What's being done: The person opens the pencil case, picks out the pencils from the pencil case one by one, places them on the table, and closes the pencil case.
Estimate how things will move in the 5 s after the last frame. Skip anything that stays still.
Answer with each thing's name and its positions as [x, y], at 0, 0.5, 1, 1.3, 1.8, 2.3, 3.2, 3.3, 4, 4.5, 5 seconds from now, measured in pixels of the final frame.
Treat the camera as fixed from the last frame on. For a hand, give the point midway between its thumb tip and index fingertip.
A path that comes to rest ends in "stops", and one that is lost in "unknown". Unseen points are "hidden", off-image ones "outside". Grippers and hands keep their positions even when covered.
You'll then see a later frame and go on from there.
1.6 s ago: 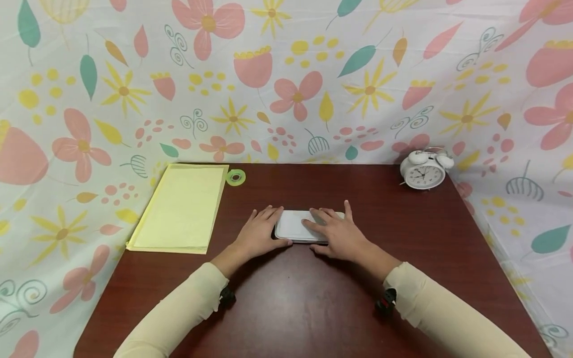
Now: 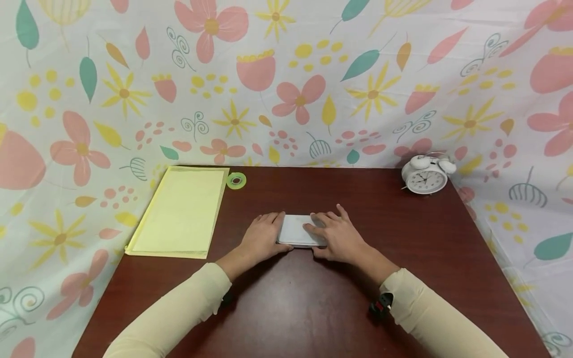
right hand: [317, 238] [317, 238] [319, 231] [319, 222] [327, 201] [349, 199] [343, 219] [343, 219] [343, 222] [343, 221] [333, 223]

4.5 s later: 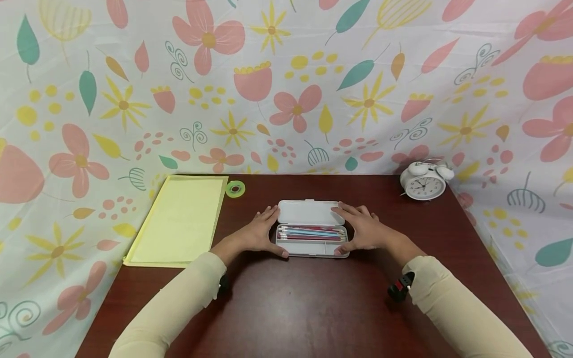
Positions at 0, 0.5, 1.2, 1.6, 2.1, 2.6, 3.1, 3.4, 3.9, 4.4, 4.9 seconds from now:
light blue pencil: [310, 232] [310, 232] [310, 232] [310, 232] [309, 231] [314, 227] [330, 224] [344, 220] [368, 218] [387, 221] [389, 223]
right hand: [342, 228] [332, 230] [310, 232] [311, 232] [311, 230] [313, 229] [326, 227] [339, 224] [365, 220] [384, 223] [387, 223]

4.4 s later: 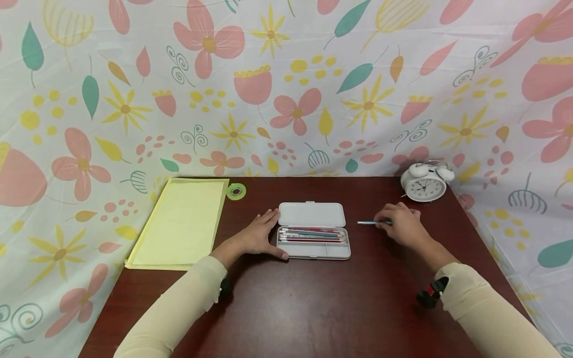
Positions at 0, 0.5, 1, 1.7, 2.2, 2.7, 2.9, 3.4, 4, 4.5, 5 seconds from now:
right hand: [385, 224] [387, 225] [388, 224] [389, 224] [374, 221] [343, 227] [333, 234] [321, 236] stops

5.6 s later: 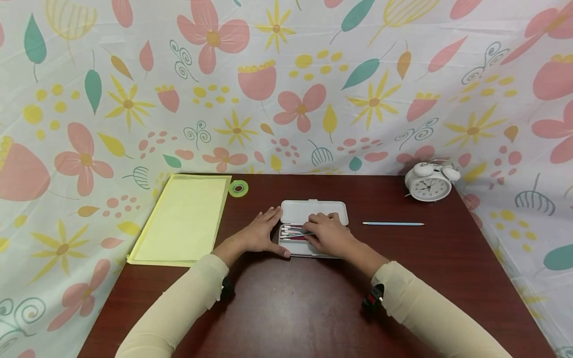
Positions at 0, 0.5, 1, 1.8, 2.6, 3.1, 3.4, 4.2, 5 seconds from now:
light blue pencil: hidden [314, 231] [331, 228] [374, 221] [396, 225] stops
right hand: [313, 236] [309, 235] [326, 230] [369, 223] [395, 228] [394, 228] [394, 228] [371, 226] [337, 235]

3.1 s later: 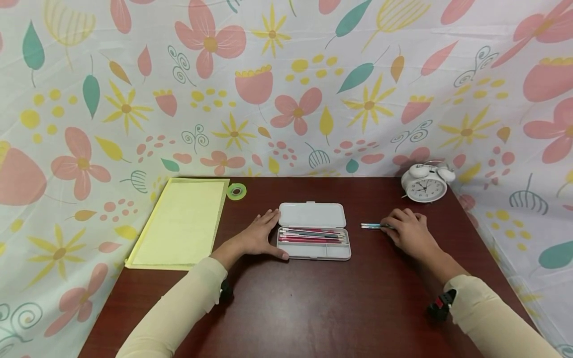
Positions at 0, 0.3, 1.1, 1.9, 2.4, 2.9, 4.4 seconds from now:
right hand: [391, 229] [391, 229] [368, 227] [335, 236] [335, 237] [335, 236] [313, 232]

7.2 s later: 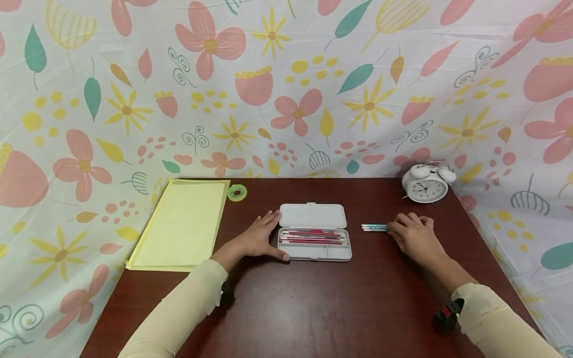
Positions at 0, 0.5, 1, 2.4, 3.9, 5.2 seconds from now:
red pencil: hidden hidden hidden hidden [313, 233] [342, 226]
right hand: [398, 231] [396, 232] [368, 230] [336, 237] [313, 231] [347, 228]

